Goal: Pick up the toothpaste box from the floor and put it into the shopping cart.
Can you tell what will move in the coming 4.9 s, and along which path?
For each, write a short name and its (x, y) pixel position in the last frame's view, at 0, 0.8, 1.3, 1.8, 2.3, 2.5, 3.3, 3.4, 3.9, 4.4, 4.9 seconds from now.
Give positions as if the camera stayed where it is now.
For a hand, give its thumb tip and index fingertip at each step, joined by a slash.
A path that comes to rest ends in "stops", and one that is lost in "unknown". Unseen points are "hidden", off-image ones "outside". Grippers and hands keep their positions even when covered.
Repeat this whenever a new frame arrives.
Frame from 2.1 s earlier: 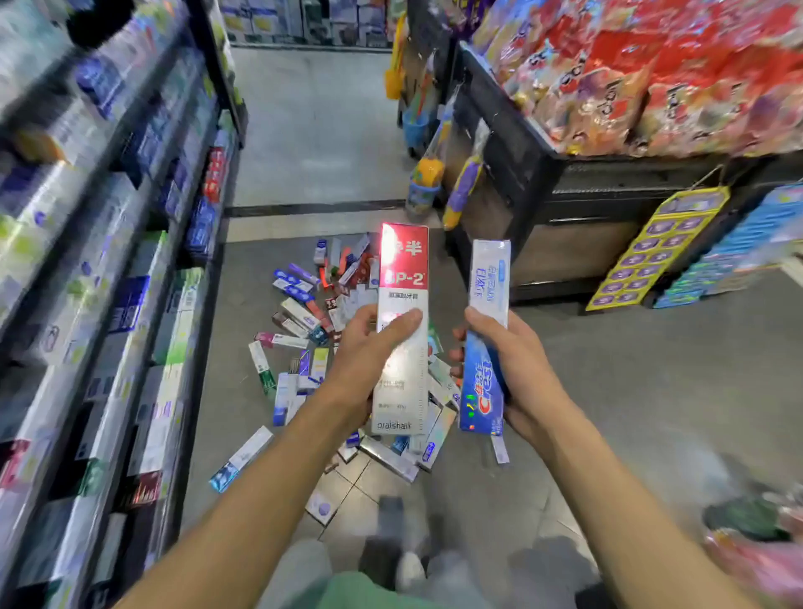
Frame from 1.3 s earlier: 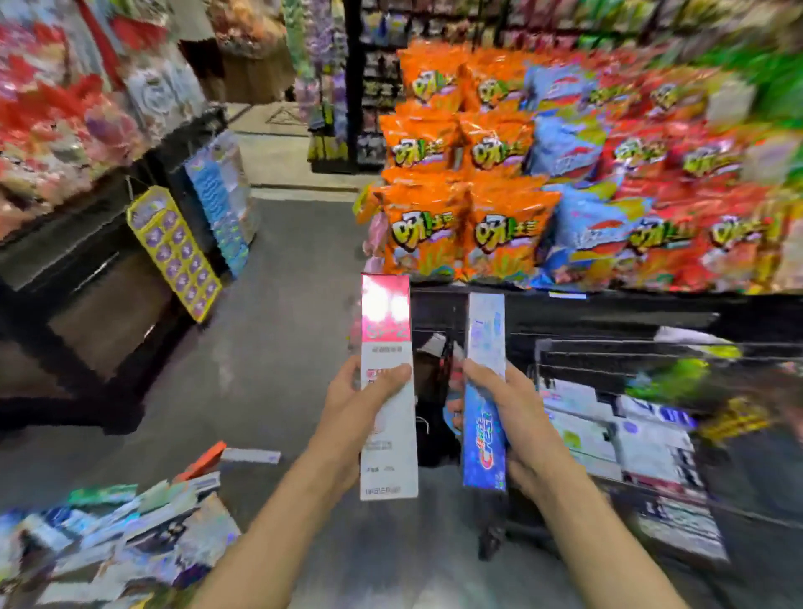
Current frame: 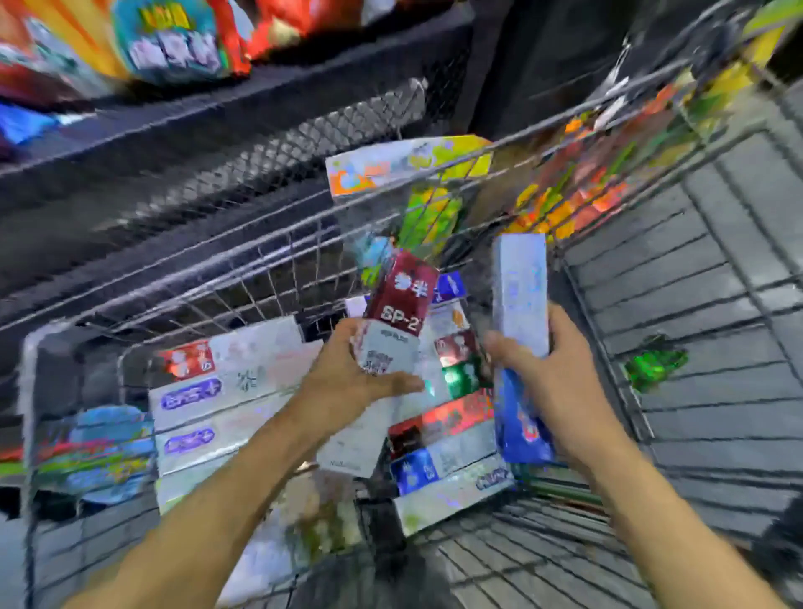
red and white SP-2 toothpaste box: (380, 358) (424, 322) (409, 321) (409, 321) (409, 321) (409, 321) hidden hidden hidden hidden hidden
blue Crest toothpaste box: (522, 345) (502, 329) (485, 338) (409, 362) (405, 355) (401, 356) hidden hidden hidden hidden hidden
left hand: (416, 388)/(386, 343) (422, 345)/(409, 307) (411, 336)/(408, 304) (319, 392)/(294, 354) (304, 402)/(275, 364) (297, 412)/(267, 372) unknown
right hand: (476, 342)/(500, 322) (479, 333)/(496, 311) (472, 346)/(472, 324) (424, 380)/(400, 347) (431, 360)/(418, 341) (417, 367)/(408, 334) unknown

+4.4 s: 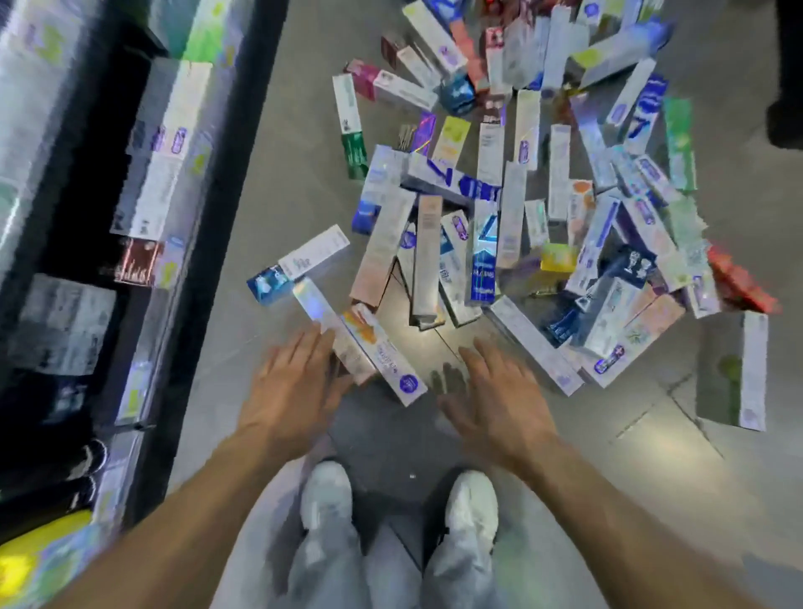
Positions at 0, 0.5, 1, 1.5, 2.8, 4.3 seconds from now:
white and peach tea toothpaste box: (334, 330) (334, 330) (334, 330) (335, 330) (371, 144) hidden
white, blue and orange mint toothpaste box: (384, 354) (384, 354) (382, 334) (398, 335) (567, 181) hidden
left hand: (350, 370)/(329, 330) (337, 360)/(328, 326) (342, 349)/(325, 319) (357, 331)/(326, 327) (346, 150)/(450, 112) unknown
right hand: (440, 390)/(459, 338) (371, 374)/(389, 343) (377, 369)/(397, 353) (383, 368)/(406, 336) (504, 207)/(616, 127) unknown

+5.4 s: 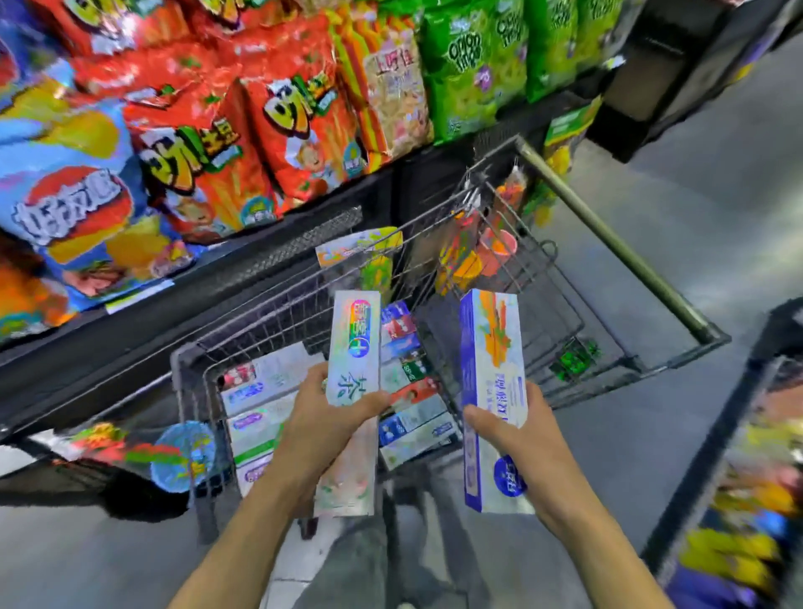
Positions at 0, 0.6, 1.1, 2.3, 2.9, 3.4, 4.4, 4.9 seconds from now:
white and peach tea toothpaste box: (351, 402) (380, 350) (403, 367) (388, 370) (388, 370) (388, 370) hidden hidden
white, blue and orange mint toothpaste box: (494, 402) (458, 333) (445, 352) (399, 395) (398, 393) (398, 393) hidden hidden
left hand: (393, 398)/(355, 372) (394, 354)/(384, 342) (406, 382)/(392, 361) (343, 397)/(329, 379) (349, 393)/(335, 375) (220, 365)/(184, 349) unknown
right hand: (469, 418)/(485, 383) (433, 348)/(451, 333) (415, 365)/(429, 375) (424, 404)/(400, 382) (413, 387)/(403, 372) (282, 323)/(288, 290) unknown

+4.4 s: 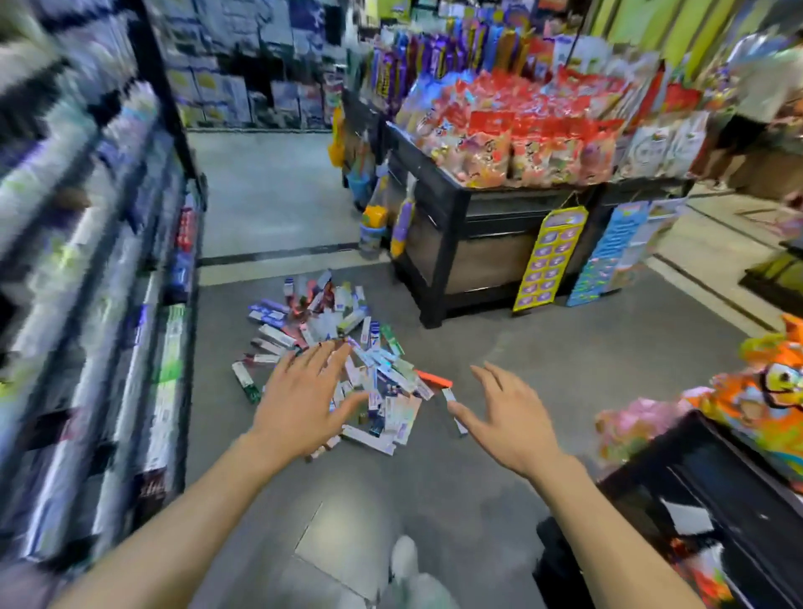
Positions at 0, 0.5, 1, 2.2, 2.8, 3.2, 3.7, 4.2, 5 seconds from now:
white and peach tea toothpaste box: hidden hidden (277, 320) (283, 417) (282, 426) (270, 415) (254, 309) (280, 190) (492, 406)
white and peach tea toothpaste box: hidden hidden (290, 320) (293, 414) (299, 418) (292, 403) (285, 294) (310, 163) (531, 546)
left hand: (362, 390)/(342, 353) (334, 314)/(309, 296) (275, 325)/(257, 321) (286, 428)/(275, 417) (290, 430)/(280, 423) (282, 415)/(273, 412) (266, 305)/(258, 309) (292, 178)/(283, 187) (508, 412)/(515, 413)
right hand: (453, 402)/(473, 369) (392, 313)/(402, 301) (330, 313)/(340, 306) (293, 423)/(305, 409) (303, 422)/(306, 418) (300, 402)/(295, 403) (291, 308)/(291, 304) (320, 190)/(326, 190) (547, 549)/(583, 574)

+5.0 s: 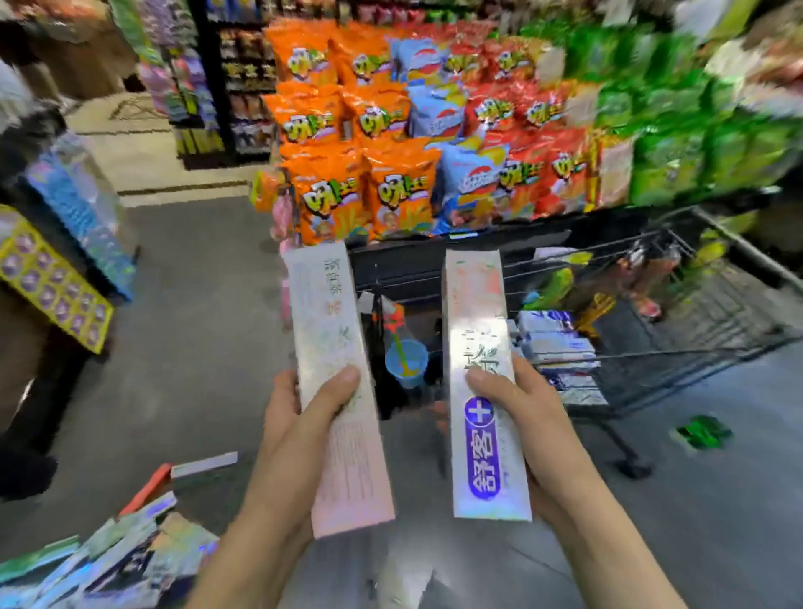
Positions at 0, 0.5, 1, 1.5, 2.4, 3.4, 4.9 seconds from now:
white and peach tea toothpaste box: (339, 389) (570, 314) (669, 281) (642, 292) (577, 371) (579, 357) (579, 357)
white and peach tea toothpaste box: (483, 383) (783, 343) (771, 291) (710, 289) hidden (584, 385) (637, 318)
right hand: (461, 378)/(463, 363) (758, 339)/(740, 340) (760, 283)/(759, 287) (710, 277)/(702, 285) unknown

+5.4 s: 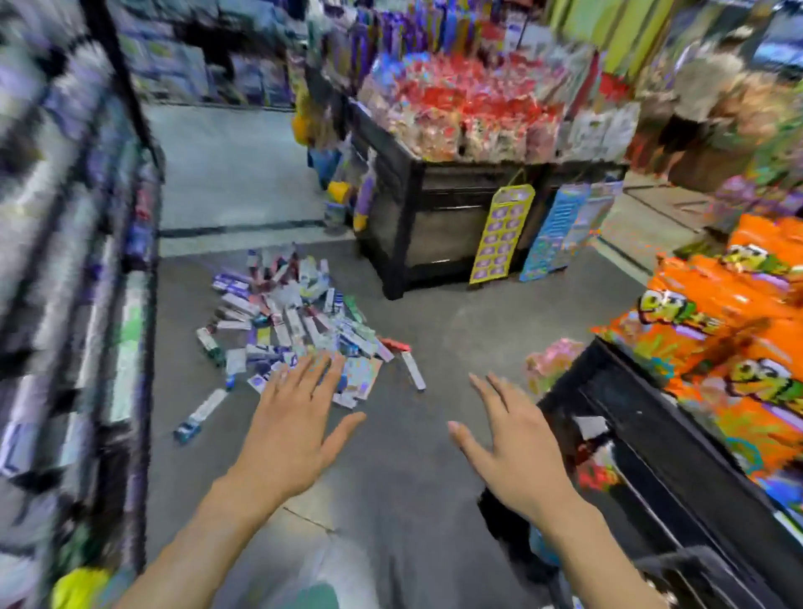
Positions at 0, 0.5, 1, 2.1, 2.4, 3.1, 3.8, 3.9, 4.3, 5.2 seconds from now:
teal-blue and white SP toothpaste box: (201, 414) (201, 414) (201, 414) (206, 411) (213, 414) (215, 349) (210, 161) (211, 152) (250, 144) outside
white herbal toothpaste box with round blue logo: hidden (266, 389) (266, 389) (261, 390) (261, 396) (250, 337) (248, 165) (248, 158) (285, 167) outside
left hand: (359, 406)/(335, 370) (206, 326)/(186, 330) (191, 290)/(172, 299) (214, 417)/(199, 408) (221, 414)/(205, 414) (221, 336)/(217, 344) (222, 155)/(216, 160) (225, 145)/(220, 152) (274, 147)/(269, 144) outside
right hand: (450, 421)/(472, 384) (279, 312)/(300, 296) (248, 261)/(262, 260) (260, 398)/(270, 386) (257, 402)/(271, 392) (241, 340)/(252, 332) (234, 166)/(249, 162) (232, 154)/(253, 156) (268, 158)/(298, 163) outside

